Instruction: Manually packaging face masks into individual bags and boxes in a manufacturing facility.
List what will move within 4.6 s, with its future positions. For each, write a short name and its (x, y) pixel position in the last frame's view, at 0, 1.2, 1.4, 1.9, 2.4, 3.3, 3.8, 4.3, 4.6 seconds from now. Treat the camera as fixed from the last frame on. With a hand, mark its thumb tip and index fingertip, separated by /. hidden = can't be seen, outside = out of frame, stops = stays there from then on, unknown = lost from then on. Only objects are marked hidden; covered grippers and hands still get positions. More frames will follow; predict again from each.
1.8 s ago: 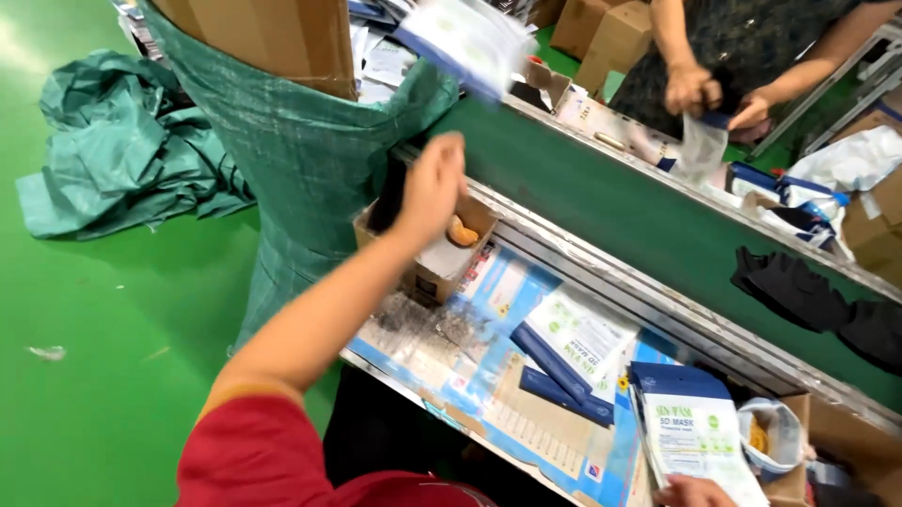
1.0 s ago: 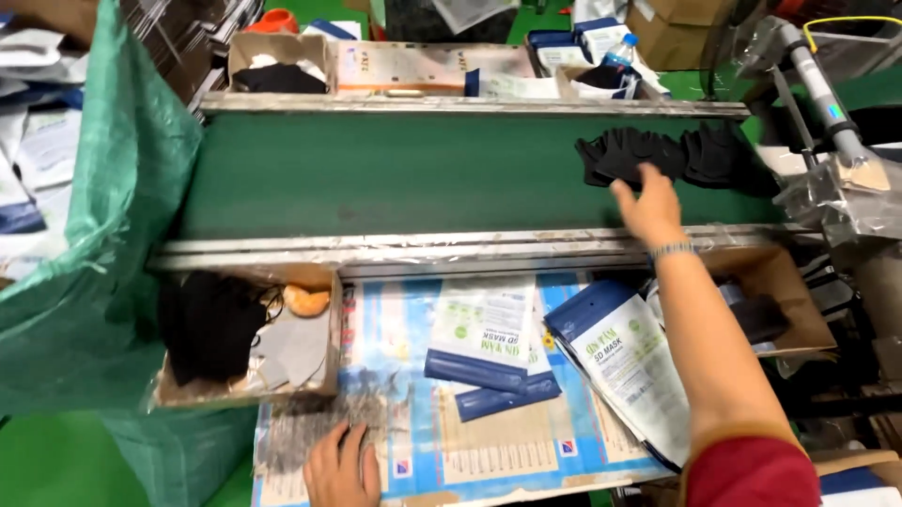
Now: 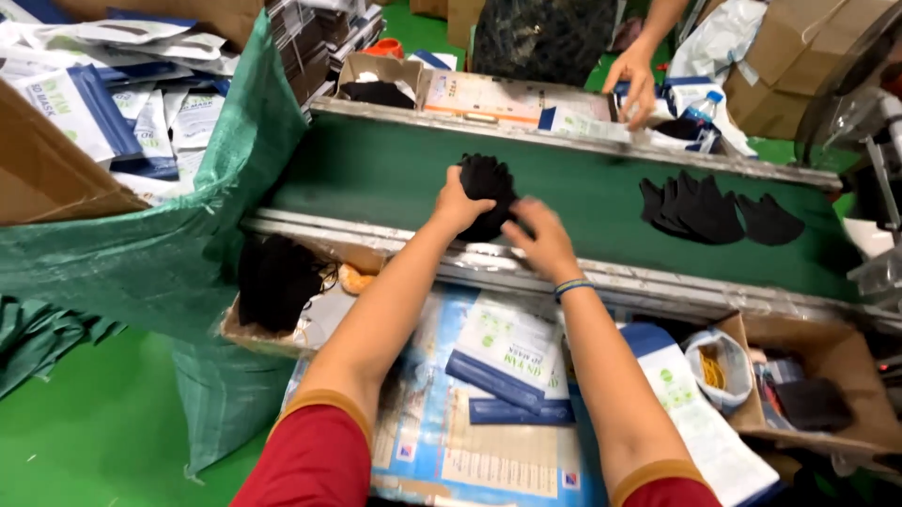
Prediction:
stack of black masks: (486, 194) (437, 484) (464, 460) (438, 463) (488, 480) (485, 486) (482, 489) (436, 472) (430, 495)
white and blue mask pouch: (507, 349) (507, 349) (507, 349) (506, 357) (516, 341) (503, 354) (502, 360) (539, 417) (498, 395)
left hand: (491, 208)/(459, 176) (449, 488)/(437, 418) (457, 469)/(444, 400) (446, 445)/(434, 416) (499, 451)/(493, 393) (491, 460)/(483, 417) (490, 462)/(488, 424) (454, 420)/(454, 404) (444, 447)/(435, 431)
right hand: (510, 233)/(518, 209) (461, 451)/(476, 432) (474, 449)/(473, 424) (511, 395)/(507, 376) (509, 364)/(517, 364) (491, 386)/(499, 380) (484, 378)/(479, 376) (479, 429)/(473, 402) (483, 426)/(473, 397)

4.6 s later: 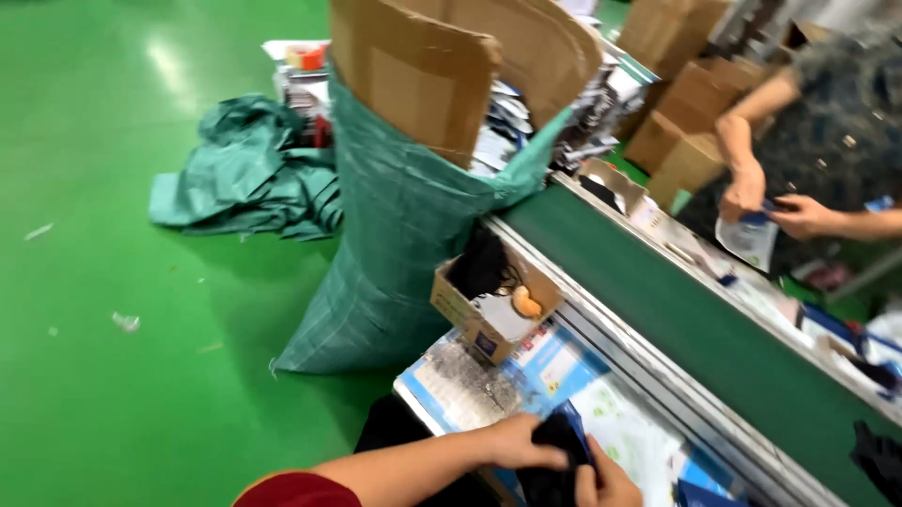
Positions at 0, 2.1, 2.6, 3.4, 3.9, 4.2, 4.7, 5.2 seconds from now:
white and blue mask pouch: (620, 444) outside outside (582, 171) (508, 58) stops
right hand: (582, 466)/(588, 436) outside outside outside outside outside outside outside

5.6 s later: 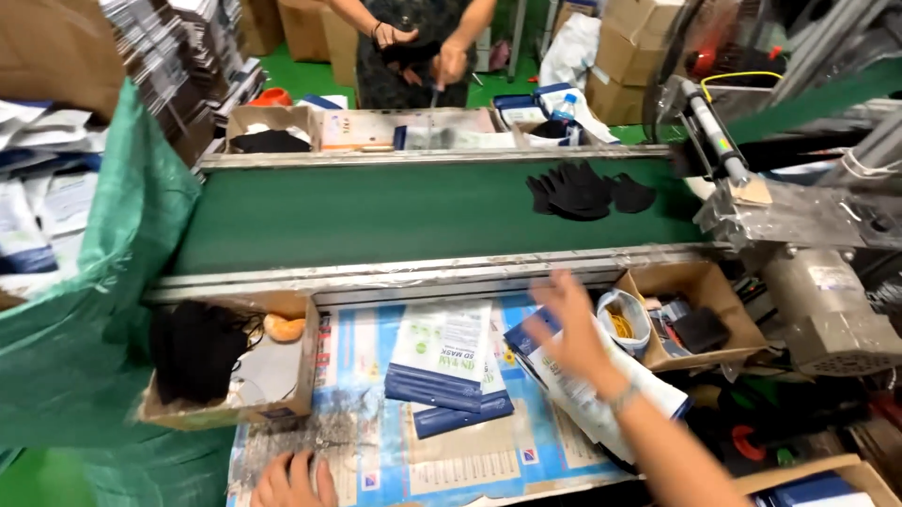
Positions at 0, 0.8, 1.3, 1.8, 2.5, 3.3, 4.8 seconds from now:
stack of black masks: (571, 192) (571, 192) (444, 219) (420, 387) (411, 477) (458, 416) (434, 480)
left hand: (324, 463)/(307, 450) (415, 364)/(400, 334) (441, 230)/(412, 203) (408, 411)/(372, 341) (419, 490)/(391, 433) outside (447, 452)/(439, 392)
right hand: (530, 320)/(544, 279) (463, 226)/(469, 215) (455, 237)/(468, 221) (448, 405)/(432, 367) (411, 470)/(419, 426) (452, 452)/(452, 441) (452, 389)/(458, 386)

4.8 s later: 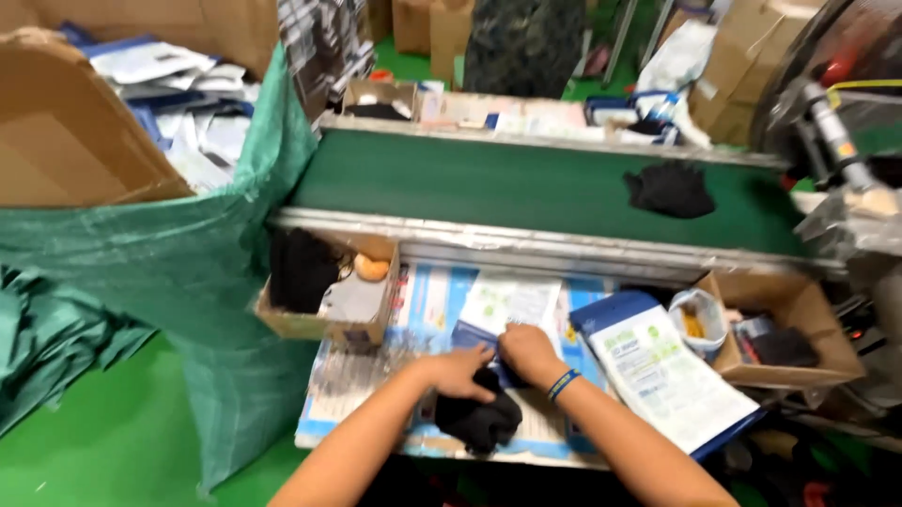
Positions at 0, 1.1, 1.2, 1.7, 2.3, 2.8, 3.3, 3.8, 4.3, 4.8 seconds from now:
stack of black masks: (478, 414) (484, 423) (481, 412) (460, 353) (457, 367) hidden hidden hidden hidden hidden
white and blue mask pouch: (505, 315) (515, 321) (517, 312) (532, 327) (507, 338) (504, 379) (531, 462) (517, 468) (529, 452) (380, 319)
left hand: (492, 397)/(493, 347) (494, 409)/(492, 368) (492, 395)/(492, 361) (461, 339)/(462, 325) (463, 367)/(461, 347) (483, 407)/(502, 392) (505, 478)/(501, 496) (491, 459)/(483, 448) (470, 395)/(466, 386) (359, 305)/(368, 304)
right hand: (505, 347)/(511, 346) (493, 327)/(482, 317) (494, 318)/(484, 315) (490, 342)/(486, 317) (474, 380)/(469, 340) (484, 440)/(464, 409) (528, 463)/(516, 443) (567, 440)/(566, 437) (636, 426)/(632, 410) (630, 242)/(649, 226)

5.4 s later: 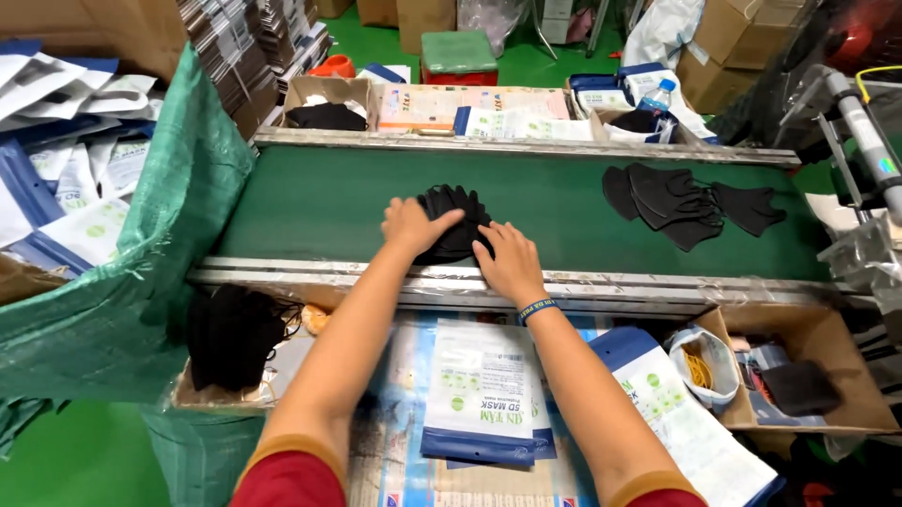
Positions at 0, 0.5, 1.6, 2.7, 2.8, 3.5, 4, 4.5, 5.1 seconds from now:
stack of black masks: (451, 224) (450, 418) outside outside outside outside outside (443, 498) (417, 460)
white and blue mask pouch: (481, 393) (481, 393) (481, 393) (475, 401) (489, 393) (483, 393) (508, 418) (514, 471) (476, 477)
left hand: (457, 218)/(414, 211) (433, 446)/(404, 342) outside/(431, 491) outside/(477, 475) outside/(486, 478) outside outside/(479, 486) (438, 489)/(439, 462) (433, 465)/(442, 445)
right hand: (475, 247)/(483, 227) (486, 446)/(474, 409) outside/(446, 499) (501, 464)/(498, 456) (502, 459)/(504, 454) (490, 442)/(492, 428) (496, 441)/(479, 435) (453, 499)/(445, 454) outside/(429, 489)

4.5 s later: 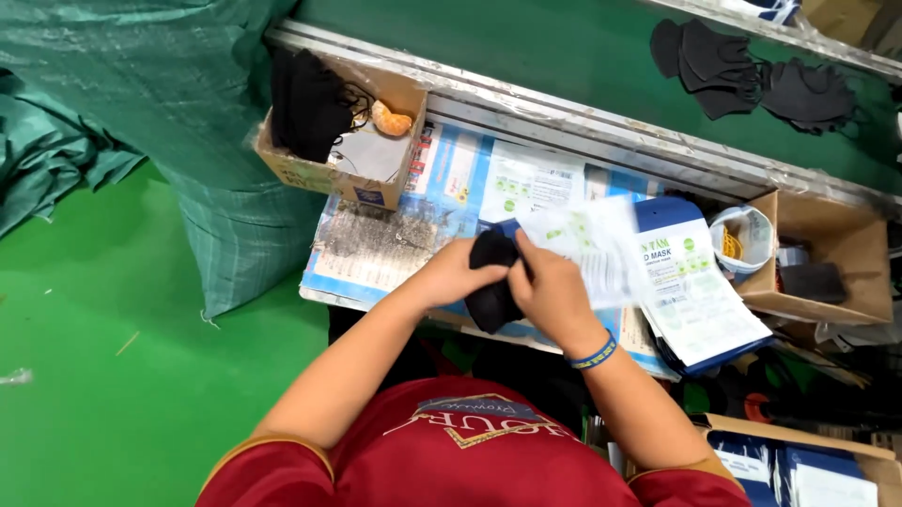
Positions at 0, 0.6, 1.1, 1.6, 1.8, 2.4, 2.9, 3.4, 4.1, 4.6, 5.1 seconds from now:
stack of black masks: (495, 279) (473, 250) hidden hidden hidden hidden hidden hidden hidden hidden hidden
white and blue mask pouch: (575, 256) (543, 251) (503, 356) (549, 330) (552, 328) hidden hidden hidden hidden hidden hidden
stack of black masks: (705, 66) (705, 66) (705, 66) (705, 66) (705, 66) (705, 66) (662, 66) (644, 64) (481, 249) (479, 280) (488, 300)
left hand: (498, 263)/(499, 247) (493, 249)/(501, 239) (511, 373)/(522, 362) (537, 303)/(529, 281) (550, 296)/(537, 290) (474, 19)/(470, 19) (657, 65)/(674, 14) (656, 66)/(651, 48) (475, 280)/(470, 238) (474, 309)/(463, 244) (452, 299)/(471, 259)
right hand: (515, 267)/(517, 230) (496, 291)/(500, 249) (503, 368)/(504, 299) (562, 302)/(557, 291) (599, 297)/(593, 288) (695, 91)/(718, 78) (660, 95)/(686, 89) (717, 82)/(714, 74) (480, 303)/(493, 237) (465, 311)/(496, 231) (504, 292)/(505, 268)

